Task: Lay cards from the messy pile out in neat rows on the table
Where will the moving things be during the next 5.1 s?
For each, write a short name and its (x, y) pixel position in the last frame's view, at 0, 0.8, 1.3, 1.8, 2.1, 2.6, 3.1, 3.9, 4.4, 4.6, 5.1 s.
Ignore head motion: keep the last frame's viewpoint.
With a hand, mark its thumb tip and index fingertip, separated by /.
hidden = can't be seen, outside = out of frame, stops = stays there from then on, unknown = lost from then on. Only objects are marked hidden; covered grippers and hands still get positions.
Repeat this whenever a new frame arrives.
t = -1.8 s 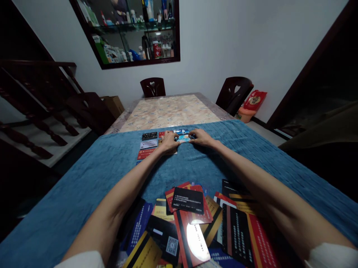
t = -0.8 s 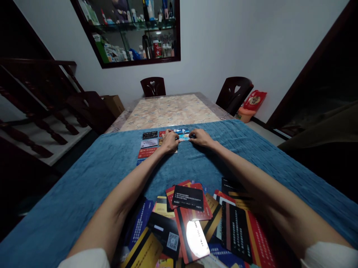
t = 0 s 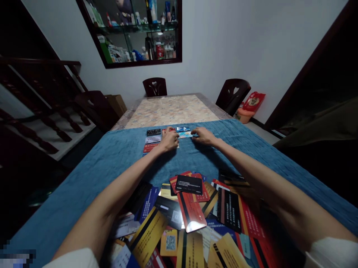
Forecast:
black card with white text: (189, 185) (189, 185) (187, 184) (187, 185) (188, 186) (188, 185) (187, 178) (188, 175) (192, 168) (194, 169) (192, 176)
left hand: (177, 141)/(180, 140) (176, 168)/(180, 165) (181, 186)/(184, 180) (180, 193)/(182, 188) (181, 195)/(184, 191) (180, 190)/(182, 193) (177, 179)/(181, 184) (173, 177)/(181, 177) (176, 176)/(181, 176) (177, 174)/(183, 171) (184, 178)/(188, 177)
right hand: (193, 138)/(190, 135) (198, 165)/(194, 164) (191, 190)/(187, 178) (192, 199)/(189, 184) (195, 197)/(188, 184) (195, 193)/(191, 186) (198, 180)/(191, 180) (201, 177)/(197, 176) (199, 164)/(197, 163) (198, 166)/(194, 162) (191, 173)/(189, 170)

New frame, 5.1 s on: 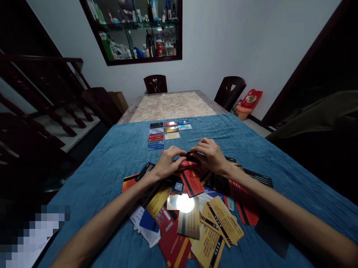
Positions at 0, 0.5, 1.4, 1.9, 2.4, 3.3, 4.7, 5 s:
black card with white text: (191, 156) (189, 159) (184, 153) (184, 153) (186, 152) (183, 150) (156, 125) (156, 124)
left hand: (184, 158)/(187, 157) (184, 160)/(187, 161) (174, 152)/(175, 153) (173, 152)/(177, 148) (175, 157)/(180, 146) (174, 158)/(179, 145) (152, 132)/(154, 126) (150, 129)/(152, 125)
right hand: (190, 153)/(189, 153) (189, 156)/(187, 157) (191, 157)/(188, 148) (192, 157)/(188, 147) (194, 157)/(188, 146) (192, 157)/(186, 145) (165, 129)/(161, 125) (163, 126)/(160, 123)

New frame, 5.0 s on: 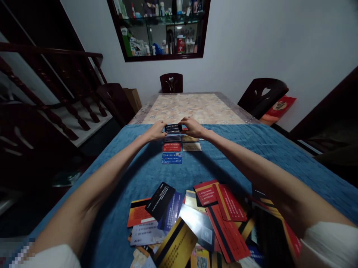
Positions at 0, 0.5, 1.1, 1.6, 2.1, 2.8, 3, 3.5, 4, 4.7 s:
red card with white text: (206, 193) (206, 193) (206, 193) (206, 193) (206, 193) (206, 193) (206, 193) (206, 193) (222, 189) (219, 195)
left hand: (166, 134)/(168, 129) (166, 133)/(168, 129) (166, 134)/(168, 133) (166, 134)/(168, 133) (166, 133)/(167, 134) (170, 136)/(172, 137) (175, 142)/(177, 142) (198, 165)/(201, 161) (218, 211)/(226, 212) (221, 211)/(213, 206)
right hand: (181, 132)/(177, 128) (179, 131)/(177, 127) (179, 133)/(176, 129) (180, 133)/(177, 129) (179, 133)/(178, 129) (191, 133)/(189, 135) (198, 139)/(196, 142) (222, 167)/(220, 169) (242, 191)/(219, 190) (236, 199)/(222, 193)

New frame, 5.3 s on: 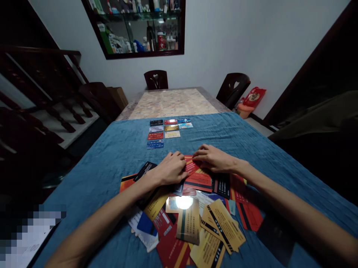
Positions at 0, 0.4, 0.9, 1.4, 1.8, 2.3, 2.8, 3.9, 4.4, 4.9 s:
red card with white text: (190, 166) (191, 165) (191, 159) (191, 156) (192, 154) (191, 152) (191, 154) (187, 156) (187, 152) (187, 153)
left hand: (188, 174)/(185, 171) (188, 171)/(184, 173) (182, 162)/(182, 168) (179, 158)/(184, 161) (179, 159)/(185, 160) (181, 159)/(186, 161) (187, 155)/(191, 152) (176, 157)/(184, 151) (175, 155)/(182, 150) (176, 154)/(183, 149)
right hand: (199, 166)/(191, 163) (199, 165)/(192, 164) (199, 157)/(195, 158) (200, 155)/(197, 155) (201, 153)/(198, 152) (198, 150)/(194, 148) (197, 152)/(191, 149) (197, 153)/(190, 150) (195, 156)/(189, 148) (194, 156)/(190, 147)

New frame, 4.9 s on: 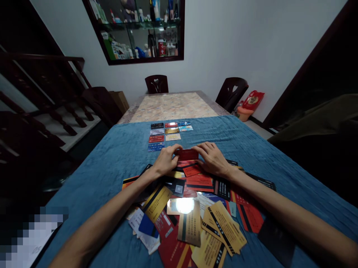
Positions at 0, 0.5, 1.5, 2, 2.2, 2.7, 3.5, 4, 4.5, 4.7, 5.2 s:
red card with white text: (188, 155) (188, 153) (188, 153) (183, 143) (179, 136) (173, 127) (171, 123) stops
left hand: (177, 156)/(184, 151) (177, 156)/(182, 150) (178, 155)/(182, 147) (173, 148)/(176, 140) (171, 142)/(173, 135) (166, 130)/(168, 128) (166, 127)/(166, 126) stops
right hand: (194, 158)/(191, 149) (196, 158)/(192, 148) (195, 158)/(189, 147) (190, 147)/(184, 139) (187, 141)/(181, 133) (181, 129)/(178, 126) (177, 126)/(175, 124) stops

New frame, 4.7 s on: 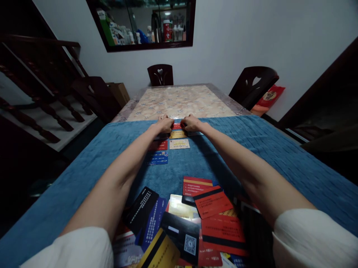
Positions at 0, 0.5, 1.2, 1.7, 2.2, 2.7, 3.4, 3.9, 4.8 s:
black card with white text: (141, 209) (141, 209) (141, 209) (141, 209) (152, 201) (157, 195) (156, 197) (156, 195) (156, 183)
left hand: (168, 131)/(172, 128) (168, 128)/(173, 128) (166, 148)/(172, 143) (156, 180)/(158, 176) (151, 215)/(147, 206) (153, 209)/(156, 201) (154, 212)/(154, 202) (150, 208)/(155, 204) (146, 186)/(151, 188)
right hand: (184, 129)/(182, 127) (185, 127)/(182, 125) (185, 144)/(180, 142) (168, 182)/(159, 177) (160, 204)/(149, 199) (166, 202)/(160, 192) (165, 203)/(155, 192) (165, 201)/(157, 193) (172, 180)/(162, 174)

